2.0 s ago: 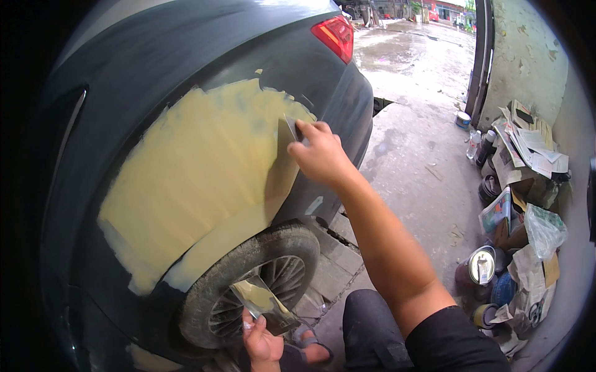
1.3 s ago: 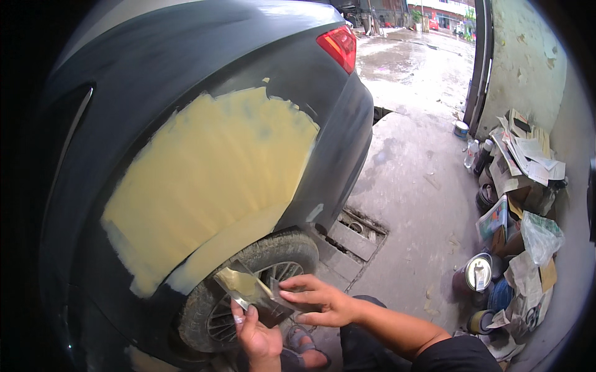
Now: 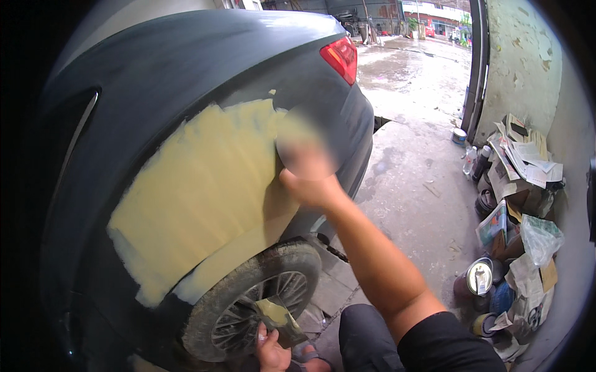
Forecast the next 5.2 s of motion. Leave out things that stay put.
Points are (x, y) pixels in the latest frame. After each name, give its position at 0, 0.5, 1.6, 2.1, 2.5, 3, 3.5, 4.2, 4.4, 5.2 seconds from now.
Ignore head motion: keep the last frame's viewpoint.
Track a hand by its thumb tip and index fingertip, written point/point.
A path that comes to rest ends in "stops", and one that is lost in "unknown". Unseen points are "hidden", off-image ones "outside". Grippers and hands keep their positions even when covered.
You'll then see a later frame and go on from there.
metal putty spreader blade: (286, 154) hidden (307, 166) (289, 215) (297, 284) (312, 304) (331, 239) (312, 162) (315, 166) (316, 148)
metal palette blade with yellow filler: (278, 321) (280, 320) (278, 321) (282, 318) (275, 305) (261, 287) (262, 295) (289, 305) (288, 302) (294, 300)
left hand: (277, 333)/(269, 312) (278, 334)/(272, 312) (275, 336)/(268, 313) (279, 334)/(272, 310) (277, 321)/(262, 294) (270, 311)/(250, 286) (265, 316)/(246, 290) (284, 321)/(277, 298) (284, 316)/(277, 293) (293, 316)/(284, 292)
right hand: (288, 171)/(288, 150) (309, 152)/(310, 151) (308, 180)/(314, 163) (288, 233)/(295, 207) (312, 310)/(296, 277) (328, 328)/(315, 305) (333, 267)/(335, 237) (309, 183)/(318, 158) (312, 187)/(320, 162) (316, 164)/(325, 147)

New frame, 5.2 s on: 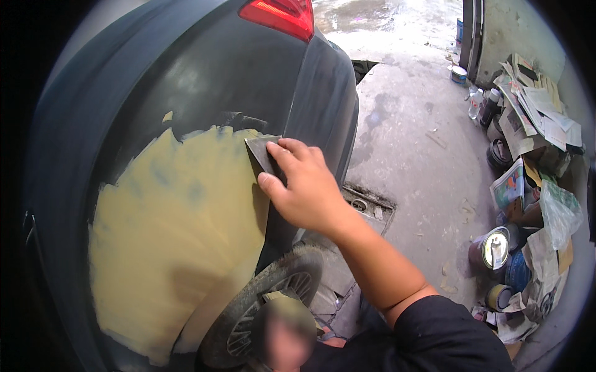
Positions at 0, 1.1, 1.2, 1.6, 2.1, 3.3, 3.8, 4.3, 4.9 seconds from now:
metal putty spreader blade: (264, 154) (278, 250) (288, 170) (254, 173) (255, 133) (252, 250) (290, 300) (311, 276) (293, 292)
metal palette blade with yellow filler: (292, 312) (226, 305) (228, 306) (243, 318) (247, 319) (238, 328) (249, 326) (279, 311) (297, 333)
left hand: (293, 329)/(280, 305) (240, 338)/(207, 307) (240, 337)/(209, 307) (249, 338)/(221, 309) (253, 341)/(224, 311) (247, 349)/(222, 321) (256, 347)/(232, 316) (284, 332)/(267, 307) (292, 349)/(290, 321)
right hand: (268, 180)/(278, 146) (301, 273)/(287, 237) (292, 204)/(295, 164) (258, 195)/(265, 162) (256, 158)/(269, 130) (251, 273)/(258, 234) (305, 328)/(278, 291) (326, 284)/(296, 268) (277, 212)/(284, 190)

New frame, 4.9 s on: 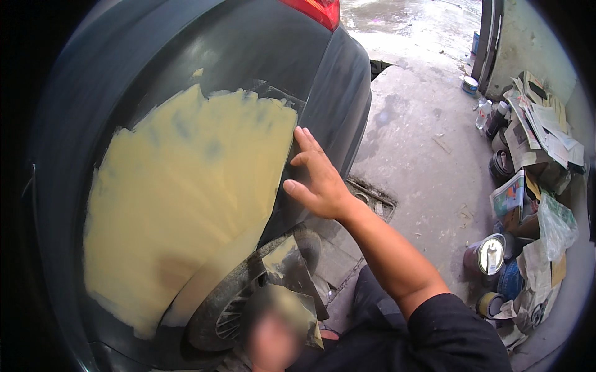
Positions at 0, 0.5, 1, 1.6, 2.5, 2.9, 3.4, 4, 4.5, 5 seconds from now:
metal putty spreader blade: (292, 272) (281, 278) (271, 282) (292, 273) (217, 84) (227, 67) (256, 78) (204, 147) (317, 307) (306, 333)
metal palette blade with yellow filler: (292, 314) (286, 324) (280, 329) (296, 311) (284, 293) (286, 291) (282, 296) (274, 303) (244, 312) (231, 325)
left hand: (286, 331)/(286, 301) (279, 334)/(273, 308) (267, 339)/(260, 312) (274, 319)/(276, 305) (279, 309)/(269, 295) (280, 306)/(271, 291) (273, 310)/(264, 295) (272, 317)/(261, 304) (263, 331)/(245, 321) (258, 350)/(239, 337)
right hand: (288, 186)/(297, 165) (278, 252)/(282, 229) (272, 269)/(274, 248) (302, 274)/(287, 259) (225, 112)/(225, 78) (236, 89)/(237, 58) (261, 104)/(266, 75) (211, 178)/(208, 136) (326, 320)/(311, 302) (313, 337)/(304, 318)

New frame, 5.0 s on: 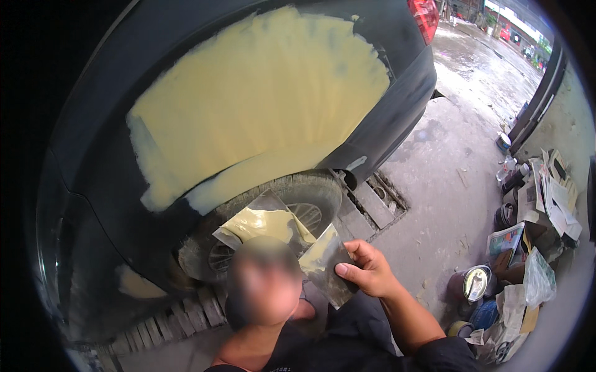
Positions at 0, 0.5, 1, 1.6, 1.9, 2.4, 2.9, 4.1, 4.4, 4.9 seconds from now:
metal putty spreader blade: (330, 264) (290, 266) (261, 269) (247, 262) (264, 232) (211, 203) (197, 212) (190, 217) (193, 220) (202, 226)
metal palette blade with yellow filler: (264, 228) (261, 282) (253, 292) (237, 269) (233, 266) (253, 267) (251, 266) (249, 268) (248, 267) (245, 265)
left hand: (278, 264)/(265, 243) (266, 288)/(267, 268) (242, 297)/(242, 278) (235, 288)/(231, 269) (230, 281)/(226, 267) (249, 276)/(243, 265) (248, 274)/(243, 261) stops
right hand: (336, 269)/(334, 248) (297, 269)/(293, 243) (296, 282)/(258, 276) (267, 285)/(245, 273) (272, 254)/(256, 234) (222, 228)/(197, 204) (209, 237)/(185, 214) (204, 242)/(179, 220) (206, 243)/(183, 222) (212, 247)/(191, 227)

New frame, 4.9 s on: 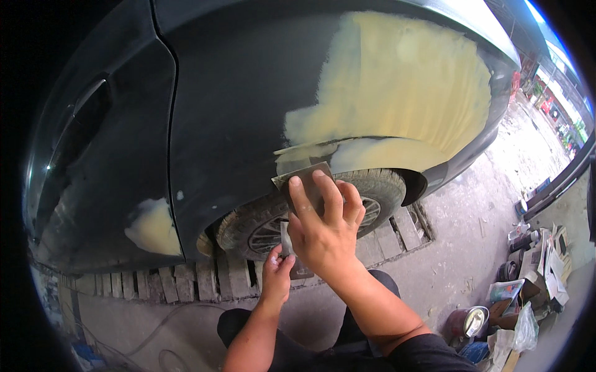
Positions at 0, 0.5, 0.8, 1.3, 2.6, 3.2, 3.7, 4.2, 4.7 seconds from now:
metal putty spreader blade: (304, 187) (325, 187) (304, 187) (329, 165) (333, 163) (335, 174) (327, 188) (301, 185) (341, 162)
right hand: (300, 216)/(294, 183) (320, 219)/(319, 183) (300, 217)/(294, 181) (321, 197)/(325, 156) (321, 196)/(326, 156) (323, 207)/(328, 167) (319, 218)/(322, 180) (296, 217)/(294, 179) (329, 198)/(339, 152)

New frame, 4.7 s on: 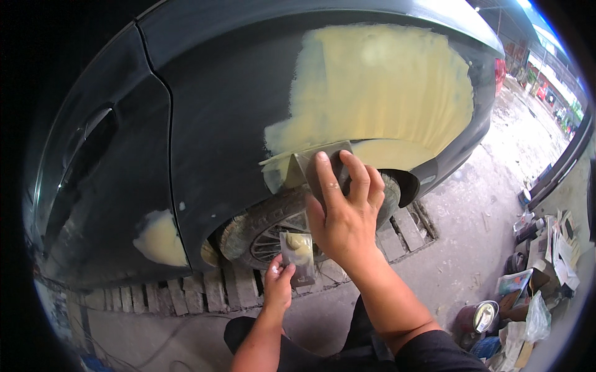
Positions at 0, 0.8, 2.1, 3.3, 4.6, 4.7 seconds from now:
metal putty spreader blade: (324, 167) (316, 179) (351, 255) (353, 161) (347, 163) (341, 157)
metal palette blade with yellow filler: (298, 257) (296, 255) (267, 256) (209, 179) stops
left hand: (294, 265)/(286, 252) (291, 263)/(284, 250) (268, 279)/(263, 261) (201, 204)/(191, 168) (200, 205)/(190, 174) (201, 205)/(190, 174)
right hand: (317, 202)/(320, 158) (313, 209)/(313, 168) (347, 269)/(341, 243) (338, 192)/(352, 156) (335, 194)/(346, 159) (330, 189)/(340, 154)

